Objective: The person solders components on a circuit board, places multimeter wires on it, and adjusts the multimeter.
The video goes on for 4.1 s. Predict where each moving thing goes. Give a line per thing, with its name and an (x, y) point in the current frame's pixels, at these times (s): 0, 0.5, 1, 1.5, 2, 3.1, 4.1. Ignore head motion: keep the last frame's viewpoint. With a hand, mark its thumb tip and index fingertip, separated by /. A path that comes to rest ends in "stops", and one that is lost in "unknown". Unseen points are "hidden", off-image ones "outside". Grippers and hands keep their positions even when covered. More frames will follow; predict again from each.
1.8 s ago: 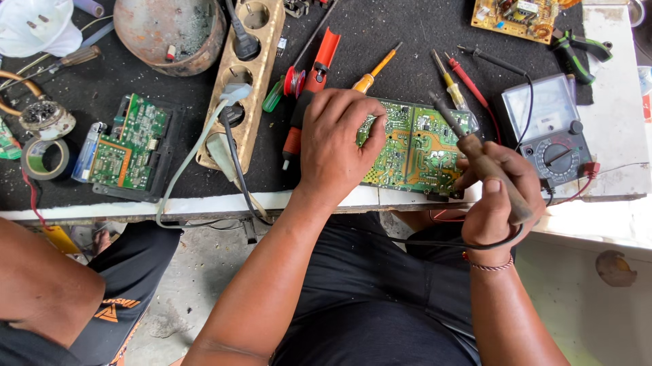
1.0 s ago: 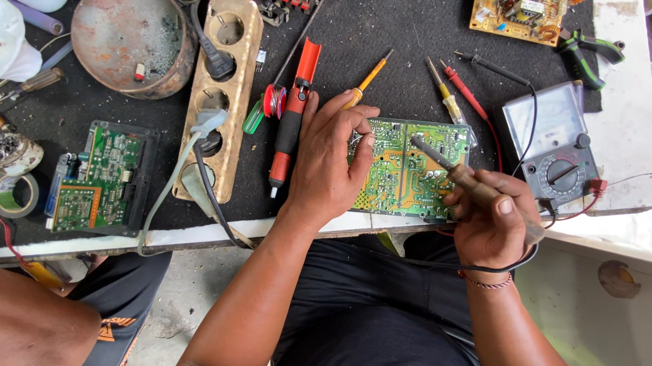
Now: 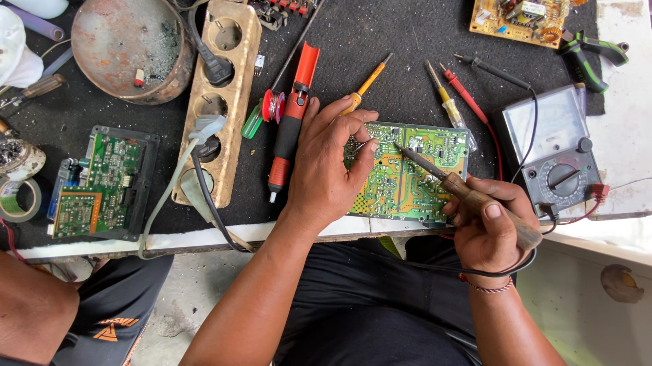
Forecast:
soldering iron with wooden handle: (464, 190) (463, 189) (462, 189) (463, 189) (461, 189) (462, 190) (456, 164)
right hand: (490, 210)/(475, 187) (491, 209)/(475, 186) (490, 210)/(474, 187) (490, 209)/(476, 186) (487, 213)/(473, 185) (488, 211)/(474, 184) (431, 200)/(458, 165)

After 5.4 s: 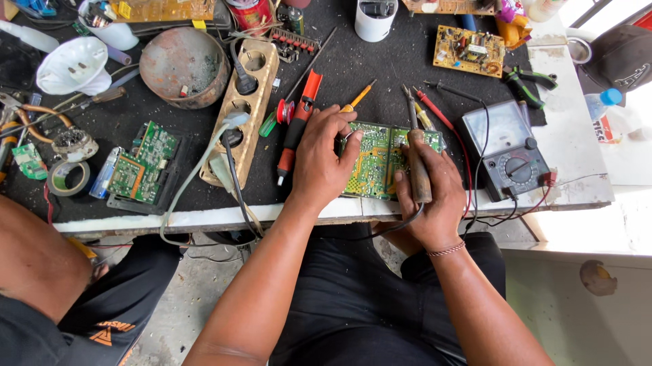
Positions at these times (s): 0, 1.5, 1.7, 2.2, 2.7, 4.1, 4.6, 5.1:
short piece of solder wire: (347, 135) (329, 131) (327, 132) (328, 131) (334, 132) (340, 143) stops
left hand: (363, 133)/(349, 137) (342, 128)/(340, 123) (340, 127)/(339, 124) (342, 126)/(339, 122) (348, 128)/(345, 126) unknown

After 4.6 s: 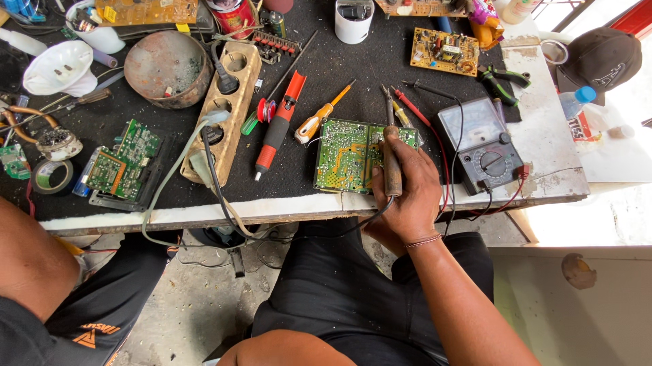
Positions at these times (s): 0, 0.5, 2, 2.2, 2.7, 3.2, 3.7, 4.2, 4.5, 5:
soldering iron with wooden handle: (391, 141) (390, 142) (405, 130) (417, 123) (427, 123) (442, 121) (462, 123) (461, 123) (462, 126) (457, 127)
green circuit board with orange traces: (365, 157) (364, 157) (355, 152) (354, 150) (359, 150) (365, 149) (366, 139) stops
short piece of solder wire: (315, 140) (315, 140) hidden hidden hidden (285, 136) (269, 139) (265, 138) stops
right hand: (375, 167)/(389, 140) (376, 167)/(389, 138) (377, 158)/(406, 126) (387, 151)/(421, 118) (401, 149)/(437, 117) (411, 147)/(453, 114) (471, 151)/(482, 121) (464, 155)/(478, 122) (464, 156)/(478, 124) (456, 152)/(471, 124)

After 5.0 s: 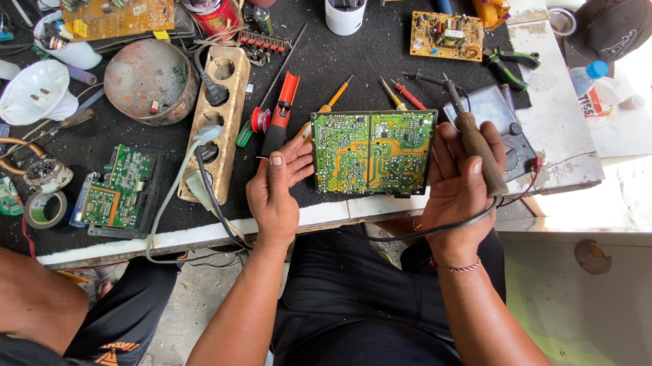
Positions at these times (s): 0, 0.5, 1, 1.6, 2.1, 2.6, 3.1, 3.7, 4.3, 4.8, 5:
soldering iron with wooden handle: (472, 133) (460, 160) (448, 170) (441, 167) (441, 161) (445, 163) (444, 169) (440, 170) (433, 171) stops
green circuit board with orange traces: (372, 153) (374, 151) (372, 153) (362, 148) (364, 146) (363, 147) (363, 152) (361, 150) (356, 147) stops
short piece of solder wire: (263, 158) hidden hidden hidden hidden hidden hidden hidden (291, 153) (290, 157) (293, 158)
left hand: (274, 158)/(300, 141) (309, 156)/(327, 143) (306, 155)/(327, 156) (300, 151)/(321, 152) (301, 146)/(304, 124) (309, 146)/(311, 138) (305, 141)/(307, 133) (308, 142)/(309, 137) (305, 150)/(301, 150) (303, 157)/(299, 153) (304, 158)/(300, 153)
right hand: (473, 163)/(486, 127) (467, 181)/(468, 150) (460, 181)/(454, 159) (445, 179)/(447, 158) (446, 175)/(449, 156) (451, 179)/(453, 156) (455, 185)/(452, 158) (453, 190)/(450, 163) (449, 191)/(455, 159) stops

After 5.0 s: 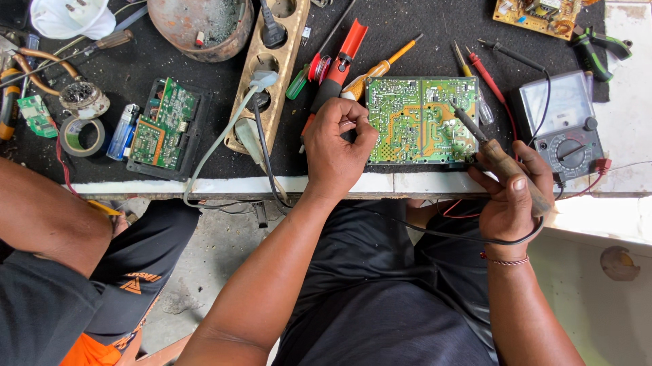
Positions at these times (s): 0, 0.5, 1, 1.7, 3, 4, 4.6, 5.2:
soldering iron with wooden handle: (498, 158) (497, 157) (496, 158) (492, 160) (490, 166) (493, 164) (451, 133) (506, 106)
green circuit board with orange traces: (422, 120) (423, 118) (424, 118) (426, 113) (426, 111) (426, 110) (424, 113) (437, 99)
short piece of solder wire: (353, 123) (361, 128) (369, 133) (370, 142) (365, 148) (371, 137) (374, 127) (377, 117)
left hand: (364, 124)/(362, 118) (363, 127)/(363, 123) (382, 130)/(376, 130) (379, 141)/(374, 138) (369, 150)/(368, 147) (384, 136)/(376, 134) (376, 129)/(376, 140) (366, 129)/(362, 136)
right hand: (516, 180)/(522, 148) (517, 179)/(517, 149) (515, 179)/(511, 150) (515, 181)/(504, 154) (514, 187)/(504, 160) (514, 185)/(509, 156) (422, 169)/(446, 149) (470, 131)/(488, 129)

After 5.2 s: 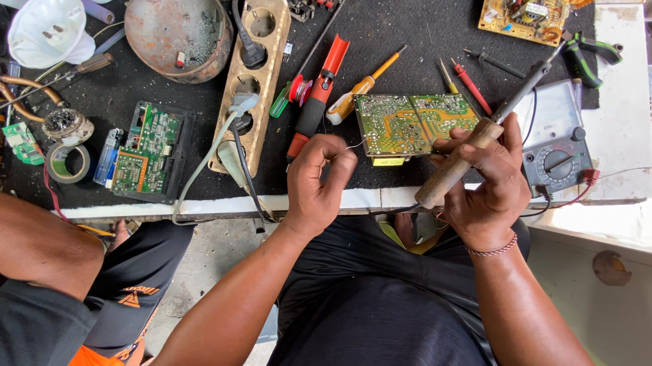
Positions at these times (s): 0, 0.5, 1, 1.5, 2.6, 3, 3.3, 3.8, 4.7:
soldering iron with wooden handle: (484, 134) (487, 140) (524, 149) (527, 136) (568, 131) (564, 107) (562, 102) (554, 168) (512, 156)
green circuit board with orange traces: (416, 125) (409, 126) (414, 125) (413, 125) (447, 148) (444, 129) (441, 123) (441, 172) (416, 139)
left hand: (346, 157)/(343, 162) (370, 165)/(362, 131) (369, 162)/(359, 126) (365, 161)/(353, 126) (387, 158)/(382, 132) (385, 135)/(377, 107) (385, 129)/(376, 102) (374, 186)/(375, 157) (374, 177)/(367, 149)
right hand: (450, 157)/(466, 158) (440, 174)/(469, 165) (473, 176)/(527, 165) (487, 166)/(508, 164) (522, 150)/(551, 152) (519, 120)/(548, 118) (518, 114)/(543, 114) (508, 191)/(538, 181) (468, 185)/(477, 173)

